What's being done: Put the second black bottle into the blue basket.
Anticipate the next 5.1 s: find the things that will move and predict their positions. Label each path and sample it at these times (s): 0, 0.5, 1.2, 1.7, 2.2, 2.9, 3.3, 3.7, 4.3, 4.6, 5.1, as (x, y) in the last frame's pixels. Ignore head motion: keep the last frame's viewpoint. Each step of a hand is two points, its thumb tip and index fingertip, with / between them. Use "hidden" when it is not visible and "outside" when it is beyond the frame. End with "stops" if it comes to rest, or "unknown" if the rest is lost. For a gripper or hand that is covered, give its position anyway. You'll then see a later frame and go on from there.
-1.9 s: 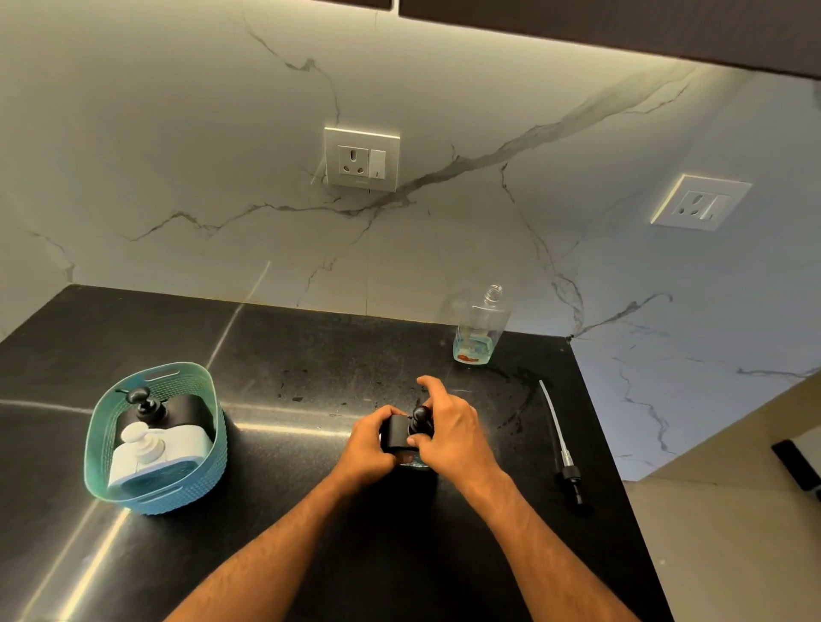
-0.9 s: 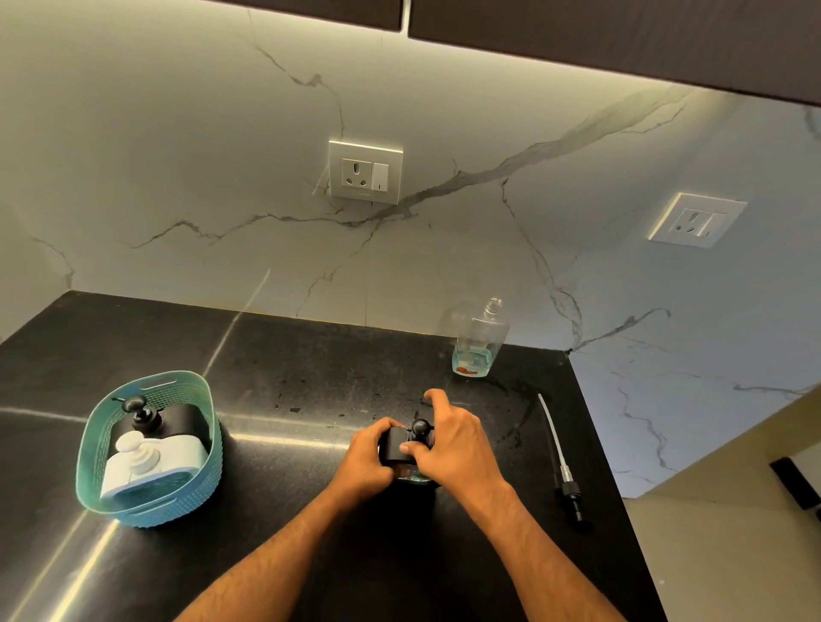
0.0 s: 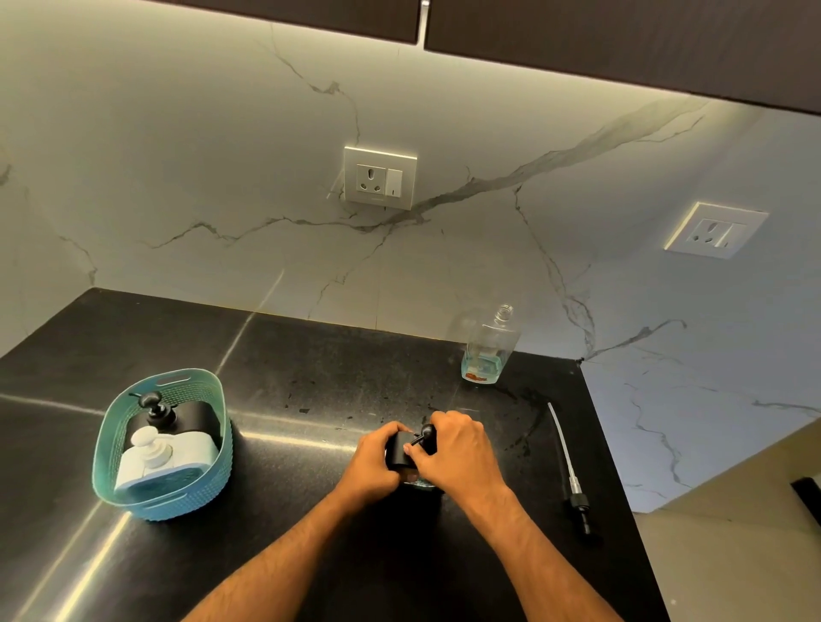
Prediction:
black pump bottle: (409, 454) (411, 456) (410, 440) (294, 358) (166, 340) (172, 387) (174, 391) (172, 390) (171, 392) stops
left hand: (416, 473)/(415, 444) (413, 475)/(414, 444) (391, 452)/(397, 414) (270, 375)/(269, 329) (132, 351)/(124, 303) (119, 404)/(137, 372) (125, 416)/(144, 383) (116, 423)/(122, 389) (115, 485)/(96, 469) (112, 493)/(151, 503) (111, 487)/(155, 509)
right hand: (409, 440)/(431, 432) (409, 452)/(427, 438) (430, 454)/(425, 424) (313, 376)/(306, 341) (172, 351)/(177, 318) (185, 406)/(181, 377) (192, 407)/(194, 377) (194, 389)/(190, 373) (186, 373)/(179, 371) (186, 375)/(172, 379) (186, 372)/(169, 378)

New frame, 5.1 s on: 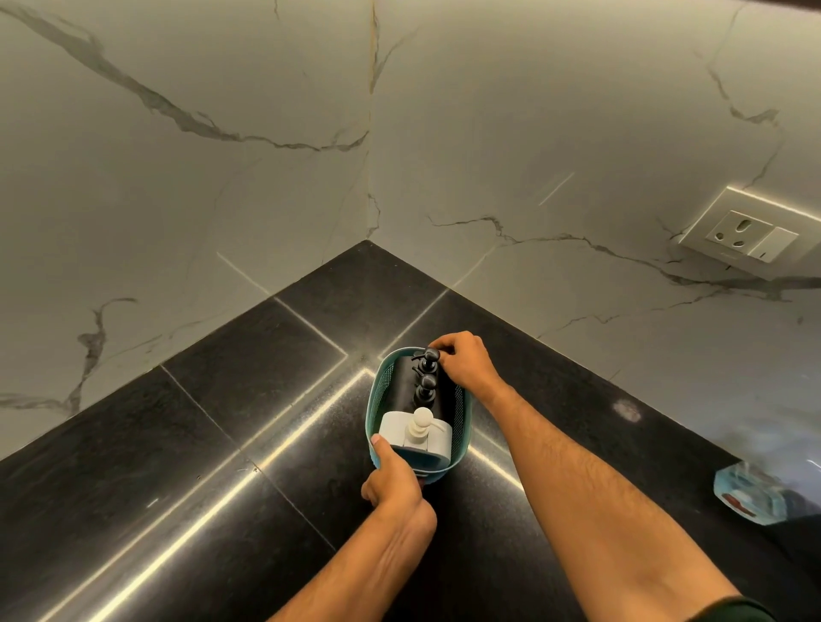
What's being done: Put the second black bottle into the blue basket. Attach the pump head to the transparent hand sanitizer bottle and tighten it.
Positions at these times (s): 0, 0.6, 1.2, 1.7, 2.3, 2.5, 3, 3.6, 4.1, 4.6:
black pump bottle: (423, 368) (426, 367) (503, 376) (596, 393) (619, 389) stops
blue plastic basket: (418, 415) (421, 416) (469, 398) (560, 387) (584, 382) (584, 382) (586, 380) (580, 376) stops
left hand: (375, 435)/(388, 465) (407, 453)/(411, 459) (426, 403)/(421, 400) (511, 369)/(521, 350) (540, 345)/(539, 332) (540, 344)/(539, 332) (534, 353)/(526, 342) (666, 470)/(642, 448) (776, 585)/(742, 546) (776, 604)/(743, 565)
right hand: (444, 355)/(428, 354) (449, 355)/(432, 353) (521, 366)/(515, 367) (623, 401)/(615, 401) (647, 405)/(645, 401) (647, 405)/(646, 401) (646, 411)/(651, 409) (819, 574)/outside outside outside

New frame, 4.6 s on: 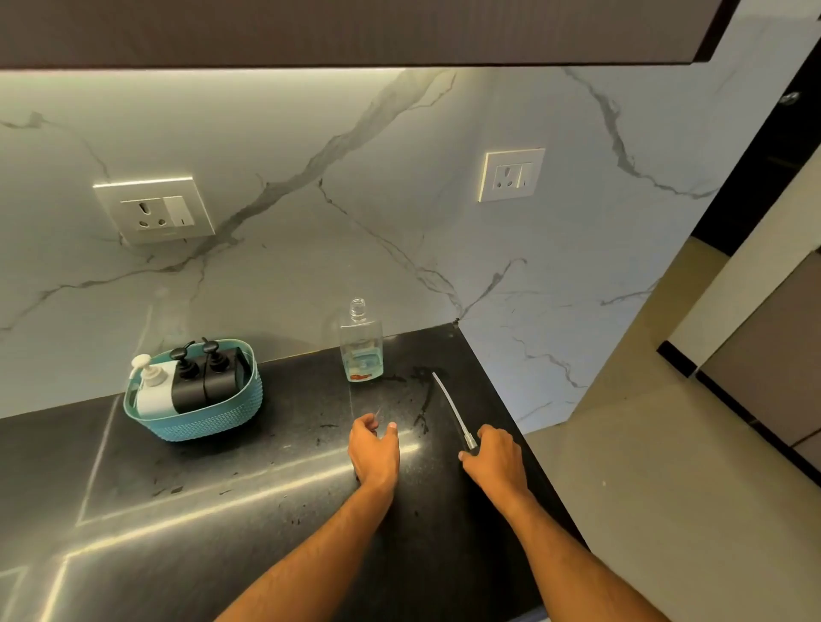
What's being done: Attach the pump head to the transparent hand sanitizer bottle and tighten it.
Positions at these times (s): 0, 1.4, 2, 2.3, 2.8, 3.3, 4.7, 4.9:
black pump head with tube: (472, 445) (398, 283) (359, 262) (348, 274) (348, 290) (343, 298) (330, 363) (329, 366)
transparent hand sanitizer bottle: (362, 345) (366, 345) (366, 347) (367, 348) (366, 349) (356, 356) (349, 414) (352, 418)
left hand: (391, 424)/(371, 417) (368, 330)/(335, 310) (372, 333)/(345, 308) (374, 341)/(352, 314) (373, 341)/(353, 317) (363, 345)/(342, 319) (360, 415)/(330, 373) (362, 417)/(331, 374)
right hand: (462, 455)/(476, 445) (395, 289)/(407, 274) (358, 275)/(370, 243) (354, 292)/(357, 281) (357, 312)/(367, 303) (342, 316)/(361, 308) (318, 388)/(337, 361) (327, 390)/(336, 348)

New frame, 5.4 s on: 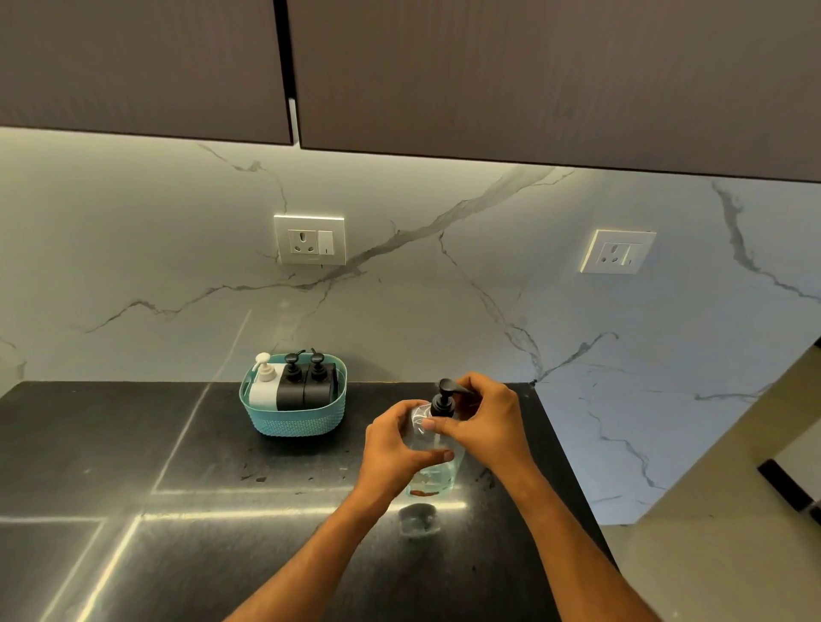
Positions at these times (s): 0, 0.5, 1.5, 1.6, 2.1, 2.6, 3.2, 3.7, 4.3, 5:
black pump head with tube: (443, 401) (444, 396) (450, 386) (443, 380) (457, 370) (475, 349) (477, 341) stops
transparent hand sanitizer bottle: (434, 453) (436, 451) (440, 438) (439, 437) (446, 423) (465, 397) (470, 375) stops
left hand: (451, 455)/(430, 408) (454, 450)/(434, 401) (456, 437)/(435, 393) (453, 434)/(434, 390) (462, 423)/(445, 382) (479, 393)/(463, 360) (486, 376)/(468, 348) (483, 374)/(468, 347) (478, 371)/(465, 346) (478, 373)/(461, 342)
right hand: (423, 420)/(446, 395) (431, 414)/(445, 379) (428, 402)/(454, 383) (428, 398)/(452, 378) (444, 388)/(452, 366) (459, 363)/(473, 344) (472, 370)/(479, 338) stops

